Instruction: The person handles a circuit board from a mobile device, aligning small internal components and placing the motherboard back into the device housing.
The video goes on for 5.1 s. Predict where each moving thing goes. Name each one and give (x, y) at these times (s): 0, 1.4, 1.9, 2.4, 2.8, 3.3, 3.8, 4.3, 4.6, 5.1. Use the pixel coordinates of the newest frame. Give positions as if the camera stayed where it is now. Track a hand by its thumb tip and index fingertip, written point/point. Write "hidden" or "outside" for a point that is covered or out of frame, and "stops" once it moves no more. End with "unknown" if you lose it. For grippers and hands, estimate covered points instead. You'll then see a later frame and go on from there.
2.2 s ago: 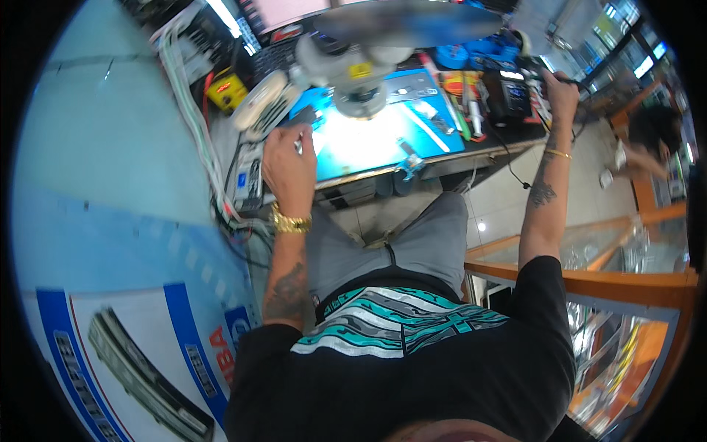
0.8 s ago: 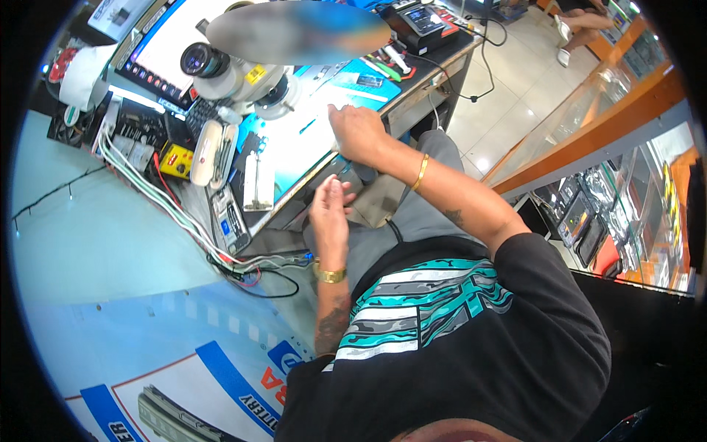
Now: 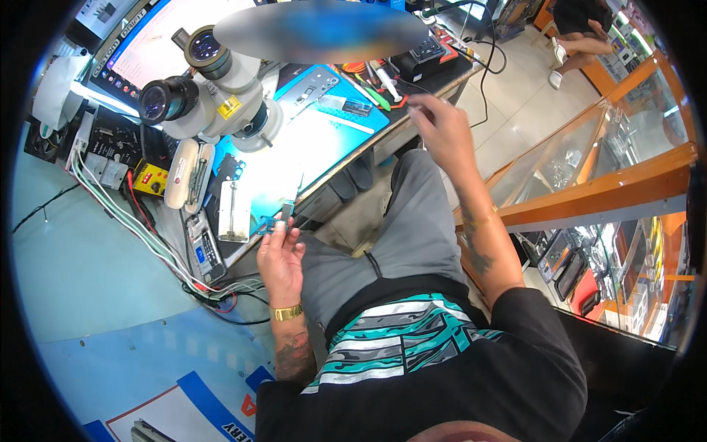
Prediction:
blue phone motherboard: (282, 217) (246, 192) (251, 190) (250, 199) (249, 202) (248, 201) (240, 185) (247, 191) (246, 196) (253, 197)
black and green toothbrush: (373, 94) (410, 211) (462, 250) (438, 175) (431, 129) (452, 158) (415, 215) (423, 88) (378, 61) (267, 224)
left hand: (276, 224)/(276, 215) (217, 189)/(217, 194) (247, 190)/(241, 187) (254, 200)/(244, 201) (264, 201)/(246, 201) (259, 200)/(243, 195) (249, 188)/(245, 193) (259, 189)/(247, 188) (258, 193)/(244, 193) (268, 196)/(253, 200)
right hand: (414, 111)/(412, 98) (409, 221)/(404, 209) (457, 252)/(456, 250) (430, 180)/(427, 178) (413, 137)/(406, 132) (441, 157)/(438, 152) (418, 227)/(415, 214) (405, 102)/(407, 92) (388, 72)/(394, 62) (294, 223)/(254, 195)

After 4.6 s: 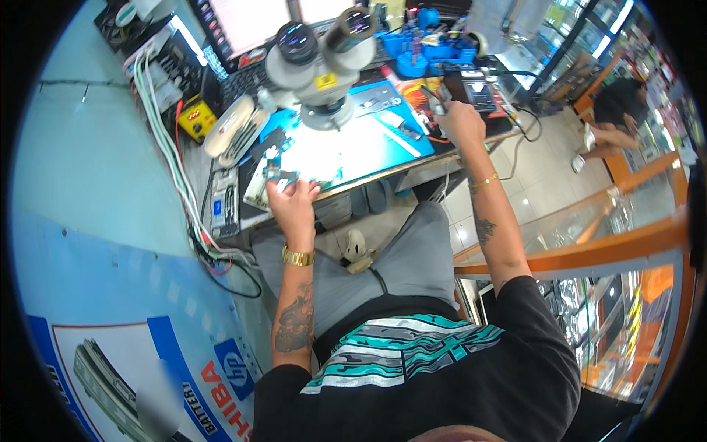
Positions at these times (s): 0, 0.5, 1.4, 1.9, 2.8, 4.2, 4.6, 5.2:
blue phone motherboard: (289, 176) (294, 179) (284, 171) (274, 172) (291, 160) (291, 162) (287, 166) (285, 171)
black and green toothbrush: (435, 102) (318, 200) (291, 185) (277, 177) (379, 175) hidden (392, 183) (377, 195)
small clear plastic bottle: (266, 99) (266, 99) (279, 89) hidden hidden (421, 88) stops
left hand: (302, 178)/(286, 174) (312, 182)/(295, 182) (280, 175)/(308, 170) (302, 191)/(294, 178) (306, 168)/(301, 161) (315, 171)/(288, 164) (312, 170)/(287, 166) (304, 174)/(290, 171)
right hand: (440, 114)/(447, 107) (342, 207)/(315, 171) (280, 94)/(286, 89) (280, 201)/(290, 176) (395, 174)/(385, 152) (414, 96)/(429, 81) (401, 194)/(394, 170) (392, 208)/(389, 191)

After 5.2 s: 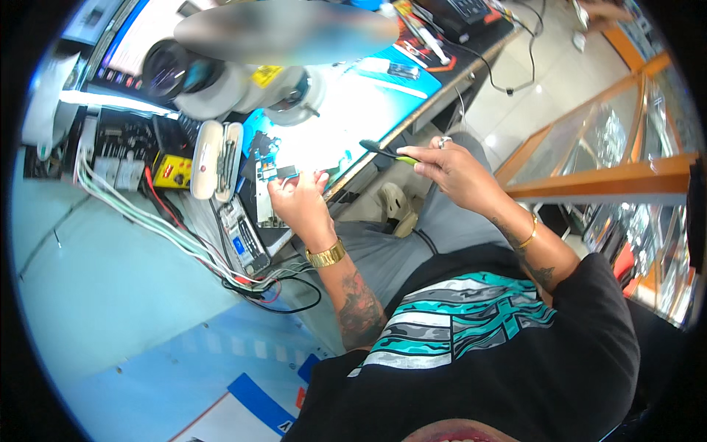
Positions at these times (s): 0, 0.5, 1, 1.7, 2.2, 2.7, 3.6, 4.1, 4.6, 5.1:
black and green toothbrush: (395, 156) (362, 141) (370, 149) (377, 127) (370, 146) outside (415, 132) (370, 148) (361, 151) (421, 80)
small clear plastic bottle: (388, 13) (388, 13) (388, 13) (388, 13) (388, 13) (404, 9) (404, 142) (407, 124) (409, 106) (411, 89)
right hand: (418, 166)/(407, 146) (397, 165)/(378, 153) (402, 149)/(390, 141) (408, 146)/(390, 138) (404, 146)/(387, 137) (386, 19)/(406, 6) (406, 151)/(407, 116) (386, 150)/(382, 126) (384, 148)/(375, 129) (405, 102)/(405, 72)

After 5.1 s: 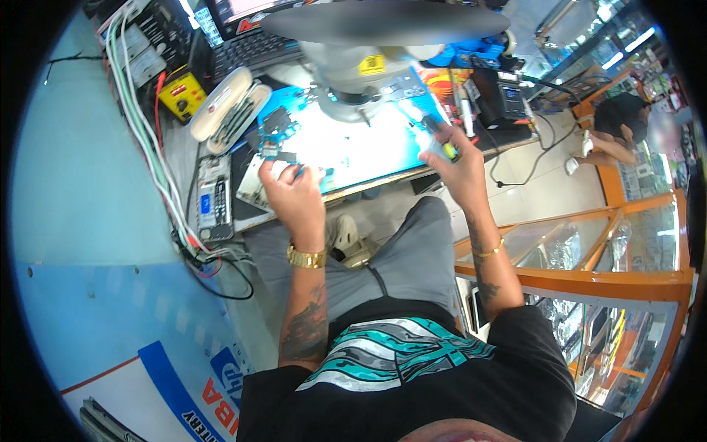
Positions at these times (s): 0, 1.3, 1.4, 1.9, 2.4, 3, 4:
blue phone motherboard: (286, 157) (286, 154) (286, 156) (284, 154) (276, 164) (303, 189) (360, 227)
black and green toothbrush: (444, 141) (375, 159) (371, 166) (393, 151) (392, 137) (406, 157) (380, 178)
small clear plastic bottle: (435, 145) (447, 79) stops
left hand: (309, 166)/(277, 158) (310, 165)/(270, 158) (310, 164)/(270, 157) (305, 162)/(266, 157) (300, 164)/(261, 167) (315, 183)/(307, 188) (344, 216)/(352, 213)
right hand: (422, 153)/(434, 128) (384, 176)/(385, 171) (389, 174)/(388, 169) (402, 167)/(401, 160) (399, 148)/(398, 146) (414, 168)/(409, 158) (407, 183)/(401, 178)

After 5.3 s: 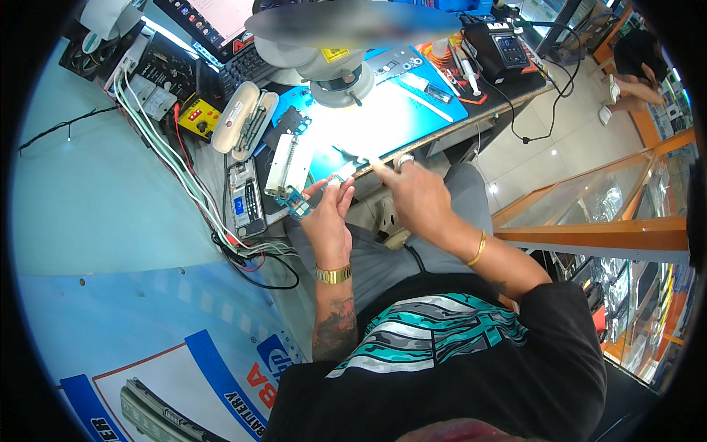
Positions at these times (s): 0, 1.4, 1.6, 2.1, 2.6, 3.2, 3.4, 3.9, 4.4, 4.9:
blue phone motherboard: (316, 192) (344, 235) (373, 235) (390, 239) (408, 242) (565, 290) (574, 295) (594, 270) (581, 276) (581, 290)
black and green toothbrush: (367, 161) (381, 110) stops
grey stereo microscope: (329, 55) (329, 55) (329, 55) (329, 55) (329, 55) (329, 55) (329, 55) (329, 55) (333, 46) outside
left hand: (331, 184)/(321, 181) (333, 237)/(331, 225) (349, 234)/(346, 223) (365, 245)/(359, 229) (396, 239)/(394, 230) (536, 292)/(536, 286) (553, 299)/(553, 289) (503, 239)/(495, 241) (332, 123)/(318, 92) (363, 111)/(357, 88)
right hand: (402, 174)/(382, 157) (384, 185)/(384, 169) (394, 240)/(394, 221) (395, 268)/(398, 252) (438, 277)/(446, 232) (526, 303)/(542, 295) (538, 310)/(551, 304) (574, 279)/(588, 277) (577, 283)/(580, 291) (459, 276)/(461, 261)

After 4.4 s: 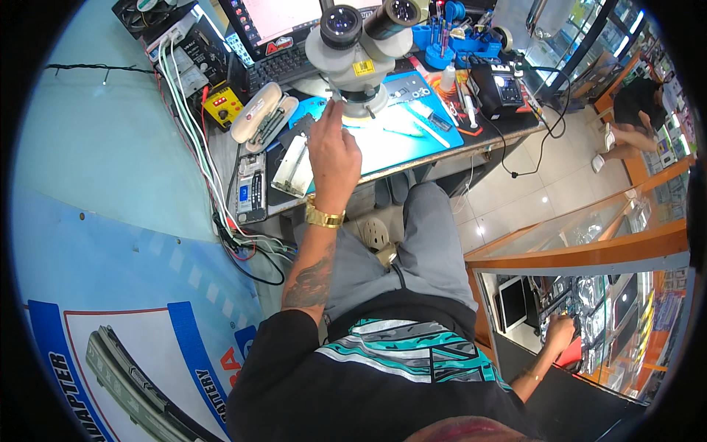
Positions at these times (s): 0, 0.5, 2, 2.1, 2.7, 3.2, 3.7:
black and green toothbrush: (392, 131) (392, 131) outside outside hidden hidden hidden
grey stereo microscope: (357, 63) (391, 25) stops
left hand: (341, 132)/(334, 102) (368, 129)/(367, 107) (323, 251)/(322, 236) (326, 275)/(322, 261) (329, 286)/(308, 278) stops
right hand: (552, 315)/(555, 323) (437, 295)/(440, 281) outside outside outside (402, 4)/(414, 3) (404, 6)/(413, 6)

